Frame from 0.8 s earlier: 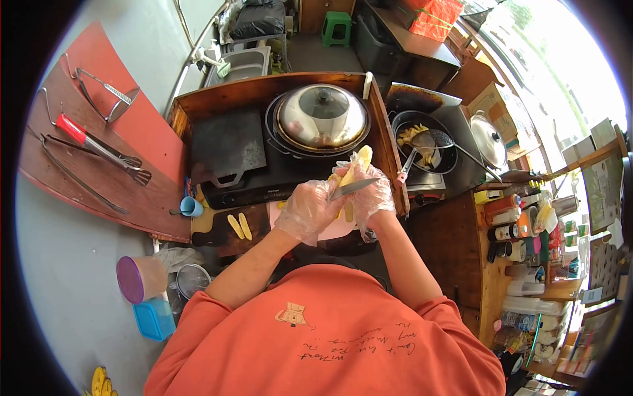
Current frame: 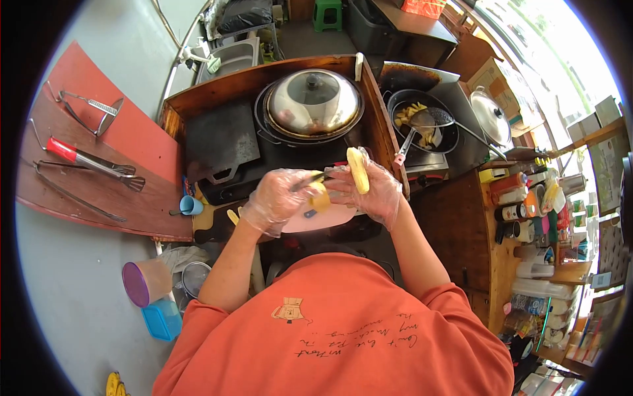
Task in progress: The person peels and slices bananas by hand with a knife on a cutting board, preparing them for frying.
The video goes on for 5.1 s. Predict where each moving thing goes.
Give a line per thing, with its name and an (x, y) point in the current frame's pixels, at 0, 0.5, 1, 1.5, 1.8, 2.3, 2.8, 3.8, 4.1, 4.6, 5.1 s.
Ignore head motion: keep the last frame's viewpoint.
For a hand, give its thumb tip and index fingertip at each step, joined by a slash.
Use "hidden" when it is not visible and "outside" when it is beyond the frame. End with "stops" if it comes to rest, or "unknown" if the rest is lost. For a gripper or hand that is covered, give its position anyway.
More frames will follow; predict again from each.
white-handled knife: (303, 183) (307, 183) (297, 184) (261, 226) (245, 229) (242, 227) (248, 225) stops
peeled banana: (358, 170) (370, 199) (366, 217) (323, 226) (270, 216) (254, 218) stops
banana peel: (319, 196) (314, 205) (298, 192) (322, 198) stops
left hand: (316, 192)/(315, 176) (303, 196)/(300, 186) (297, 193)/(292, 184) (267, 228)/(260, 232) (247, 230)/(245, 230) (248, 234)/(238, 222) (252, 235)/(241, 219) (256, 235)/(245, 220) (256, 236)/(246, 221) (260, 236)/(248, 222) (260, 235)/(250, 224)
right hand: (365, 157)/(348, 167) (373, 190)/(361, 195) (367, 210)/(359, 214) (318, 220)/(316, 225) (265, 223)/(273, 220) (260, 225)/(264, 218) stops

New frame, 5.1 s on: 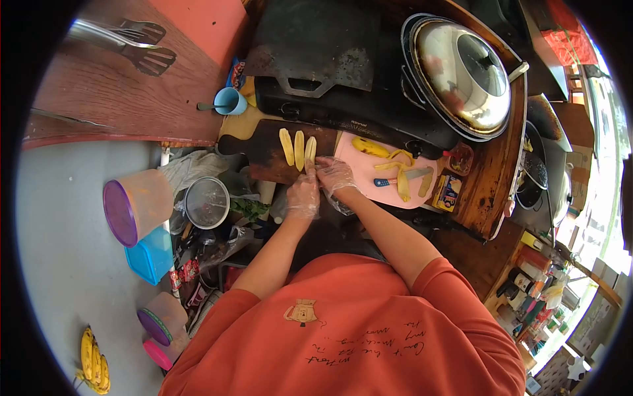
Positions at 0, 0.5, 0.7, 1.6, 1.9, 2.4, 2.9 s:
white-handled knife: (309, 164) (308, 162) (306, 162) (275, 159) (261, 140) (271, 143) (274, 151)
left hand: (314, 181)/(306, 161) (307, 178)/(304, 164) (304, 178)/(306, 169) (272, 164)/(278, 142) (268, 155)/(264, 138) (279, 157)/(268, 136) (276, 139)/(263, 134)
right hand: (317, 167)/(318, 160) (312, 154)/(311, 154) (311, 151)/(308, 153) (339, 166)/(340, 164) (377, 188)/(380, 185) (413, 243)/(412, 238) (421, 257)/(420, 254)

